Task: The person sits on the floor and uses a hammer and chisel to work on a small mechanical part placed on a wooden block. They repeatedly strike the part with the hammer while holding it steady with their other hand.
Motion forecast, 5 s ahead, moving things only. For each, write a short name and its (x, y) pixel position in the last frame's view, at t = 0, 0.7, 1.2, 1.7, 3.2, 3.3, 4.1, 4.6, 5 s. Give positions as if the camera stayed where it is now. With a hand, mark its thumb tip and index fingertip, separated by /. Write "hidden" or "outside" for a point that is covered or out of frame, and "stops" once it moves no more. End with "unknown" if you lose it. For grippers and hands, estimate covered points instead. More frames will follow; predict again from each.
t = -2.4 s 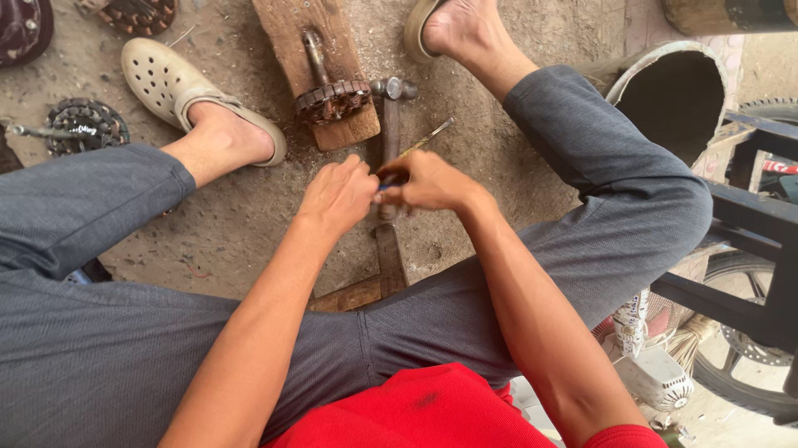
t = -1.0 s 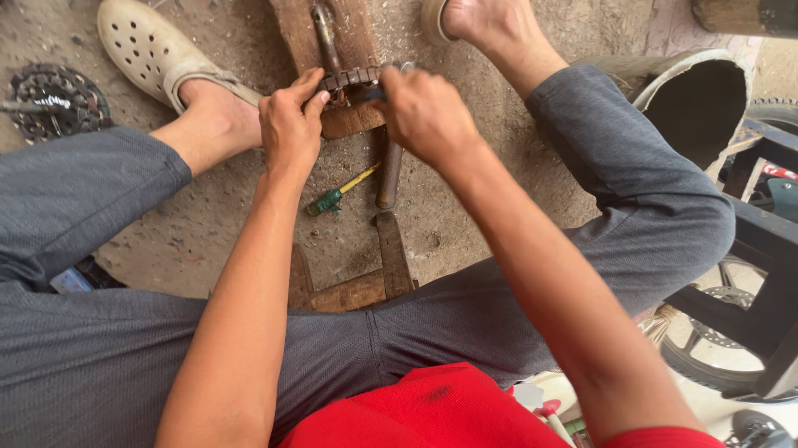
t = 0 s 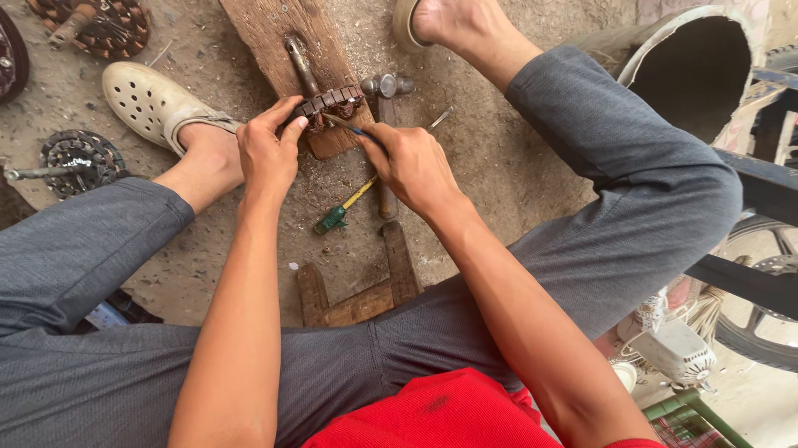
ball-peen hammer with wooden handle: (387, 122) (387, 122) (387, 122) (387, 122) (387, 122) (387, 122) (391, 150) (439, 102) (429, 167)
small motor stator with shaft: (325, 106) (324, 109) (317, 106) (328, 106) (334, 106) (347, 100) (348, 94) (350, 108) (333, 115)
left hand: (302, 121)/(295, 97) (302, 122)/(296, 96) (328, 145)/(300, 91) (314, 152)/(294, 90) (314, 149)/(306, 91) (333, 151)/(321, 91) (355, 144)/(359, 87) (353, 147)/(362, 89) (350, 145)/(350, 91)
right hand: (364, 141)/(365, 133) (341, 120)/(358, 113) (330, 110)/(341, 88) (351, 124)/(352, 128) (352, 135)/(357, 131) (349, 131)/(347, 118) (374, 176)/(401, 170) (436, 155)/(442, 155) (454, 224)/(463, 198)

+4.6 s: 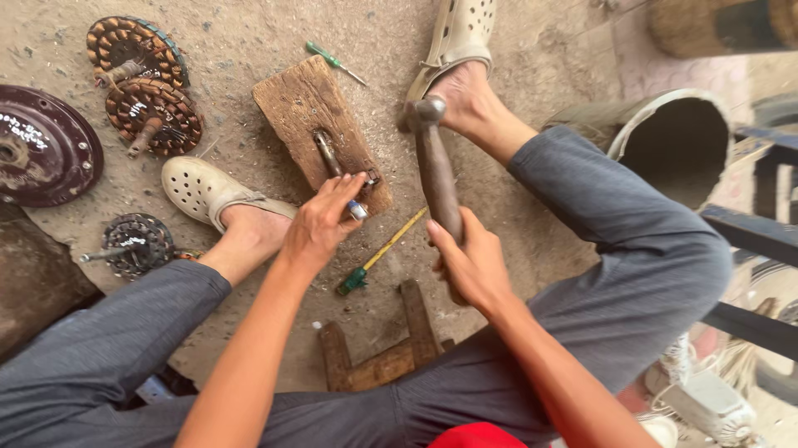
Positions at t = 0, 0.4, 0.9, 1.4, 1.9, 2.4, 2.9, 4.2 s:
ball-peen hammer with wooden handle: (436, 177) (429, 239) (404, 236) (427, 169) (423, 204) stops
blue-handled chisel: (355, 208) (352, 209) (349, 210) (277, 179) (362, 272) (421, 228) (461, 256) (377, 213)
small motor stator with shaft: (355, 183) (340, 190) (337, 176) (344, 191) (344, 191) (344, 191) (352, 179) (357, 176)
left hand: (360, 216)/(365, 169) (357, 215)/(355, 170) (358, 214)/(352, 176) (308, 180)/(305, 173) (369, 281)/(352, 276) (321, 220)/(299, 180) (339, 196)/(339, 167) (339, 185)/(344, 166)
right hand: (435, 228)/(442, 223) (454, 295)/(463, 266) (441, 288)/(458, 263) (448, 218)/(469, 213) (411, 248)/(402, 215) (430, 236)/(436, 230) (475, 271)/(480, 270) (392, 229)/(392, 232)

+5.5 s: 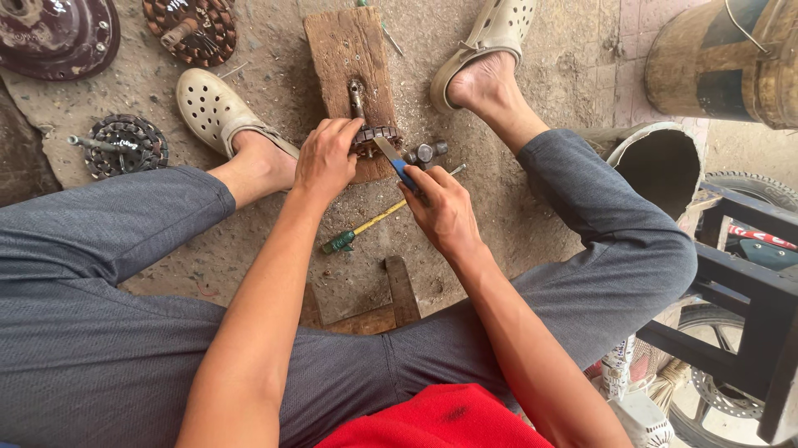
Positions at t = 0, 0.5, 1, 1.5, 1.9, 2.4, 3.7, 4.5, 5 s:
ball-peen hammer with wooden handle: (426, 159) (426, 159) (426, 159) (426, 159) (426, 159) (428, 192) (505, 204) (435, 221) (528, 222)
blue-handled chisel: (397, 163) (390, 151) (387, 138) (389, 132) (386, 135) (376, 150) (388, 139) (379, 173) (386, 149)
small motor stator with shaft: (370, 137) (370, 132) (370, 134) (369, 134) (369, 131) (386, 128) (379, 123) (366, 147) (370, 133)
left hand: (350, 153)/(358, 119) (353, 156)/(360, 116) (374, 151)/(386, 140) (378, 148)/(377, 146) (374, 150)/(365, 142) (363, 153)/(390, 128) (370, 153)/(390, 132) (364, 157)/(387, 134) (371, 164)/(384, 148)
right hand: (401, 187)/(407, 165) (389, 161)/(392, 148) (383, 148)/(387, 135) (383, 143)/(386, 132) (381, 144)/(391, 133) (417, 225)/(441, 229) (476, 255)/(492, 240) (467, 275)/(483, 261) (478, 276)/(491, 264)

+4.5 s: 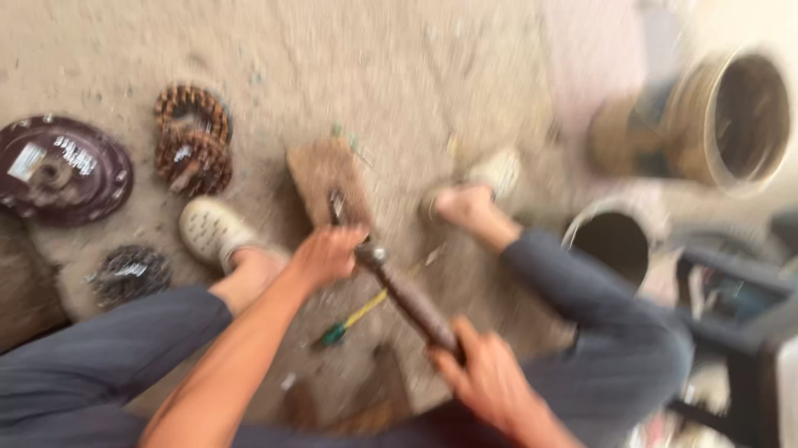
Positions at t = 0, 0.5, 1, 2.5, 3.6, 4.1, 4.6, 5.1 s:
ball-peen hammer with wooden handle: (409, 296) (489, 295) (444, 274) (417, 282) (490, 276) (470, 277) (472, 279) (475, 271)
blue-handled chisel: (362, 249) (366, 227) (366, 241) (360, 232) (345, 224) (343, 218) (336, 192) (329, 179)
small motor stator with shaft: (348, 228) (350, 215) (349, 228) (345, 222) (353, 226) (349, 225) (358, 214) (358, 214)
left hand: (347, 236)/(365, 214) (353, 242)/(365, 227) (347, 231)/(362, 217) (348, 234)/(356, 219) (337, 235)/(341, 214) (341, 237)/(339, 201) (354, 192)/(343, 199) (345, 182)/(332, 181)
right hand: (442, 346)/(457, 330) (449, 348)/(461, 335) (456, 333)/(468, 318) (431, 338)/(448, 323) (454, 335)/(467, 325) (457, 329)/(465, 336) (459, 326)/(462, 338) (465, 310)/(465, 323)

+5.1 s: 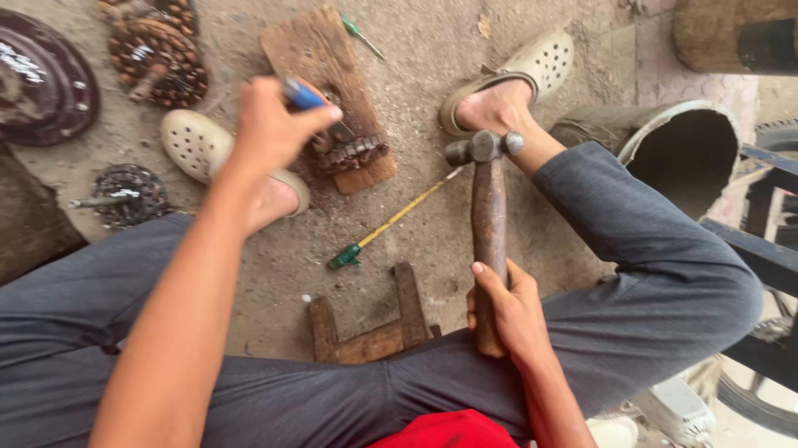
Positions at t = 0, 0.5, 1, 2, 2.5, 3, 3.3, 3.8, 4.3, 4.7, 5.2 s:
ball-peen hammer with wooden handle: (489, 224) (486, 219) (463, 225) (420, 227) (466, 233) (454, 221) (455, 227) (449, 131) (424, 174) (385, 187) (385, 187)
blue-handled chisel: (314, 107) (364, 160) (334, 151) (363, 162) (377, 154) (372, 162) (372, 193) (264, 148) (388, 225) (410, 207) (377, 153)
small motor stator with shaft: (352, 153) (352, 153) (352, 153) (333, 140) (349, 135) (346, 148) (345, 166) (348, 145) stops
left hand: (334, 111)/(319, 109) (373, 151)/(368, 135) (353, 142)/(349, 115) (371, 157)/(365, 125) (375, 163)/(363, 137) (376, 165)/(361, 131) (374, 192)/(367, 145) (288, 141)/(299, 157) (368, 228)/(372, 231) (373, 199)/(369, 174) (334, 172)/(327, 133)
right hand: (476, 265)/(477, 277) (472, 268)/(474, 278) (458, 279)/(466, 288) (447, 285)/(462, 267) (458, 311)/(469, 289) (449, 290)/(468, 279) (456, 277)/(473, 266) (444, 173)/(468, 173) (438, 210)/(438, 178) (406, 213)/(404, 198) (387, 167)/(386, 147)

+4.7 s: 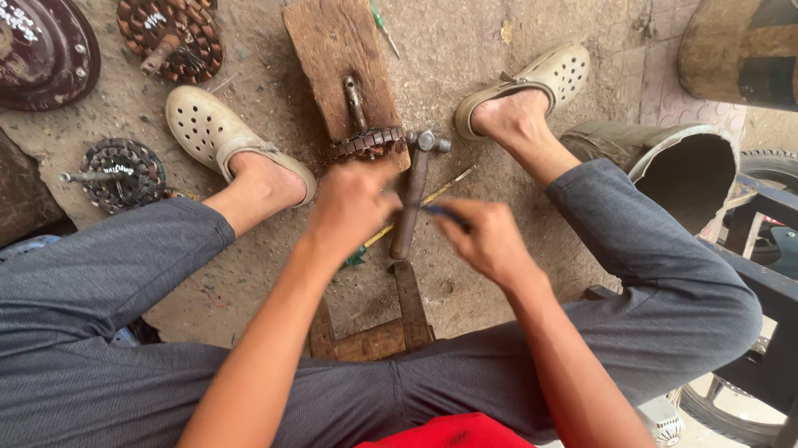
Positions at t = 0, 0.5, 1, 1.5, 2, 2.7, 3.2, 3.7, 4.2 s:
ball-peen hammer with wooden handle: (414, 189) (414, 189) (414, 189) (414, 189) (414, 189) (433, 181) (473, 204) (520, 222) (469, 224)
blue-handled chisel: (436, 212) (410, 154) (399, 153) (393, 162) (389, 170) (387, 156) (387, 147) (395, 145) (394, 170)
small motor stator with shaft: (367, 143) (373, 137) (376, 135) (381, 137) (380, 139) (385, 136) (378, 134) (383, 131) (378, 156)
left hand: (395, 200)/(393, 173) (353, 168)/(349, 126) (357, 169)/(353, 123) (390, 174)/(366, 116) (387, 156)/(378, 124) (397, 157)/(384, 114) (398, 161)/(380, 109) (395, 173)/(381, 122) (398, 169)/(379, 120)
right hand: (432, 217)/(431, 202) (419, 169)/(420, 149) (404, 165)/(411, 162) (408, 167)/(406, 158) (412, 174)/(422, 141) (422, 198)/(441, 205) (471, 273)/(480, 260) (493, 272)/(498, 263) (472, 279)/(488, 272)

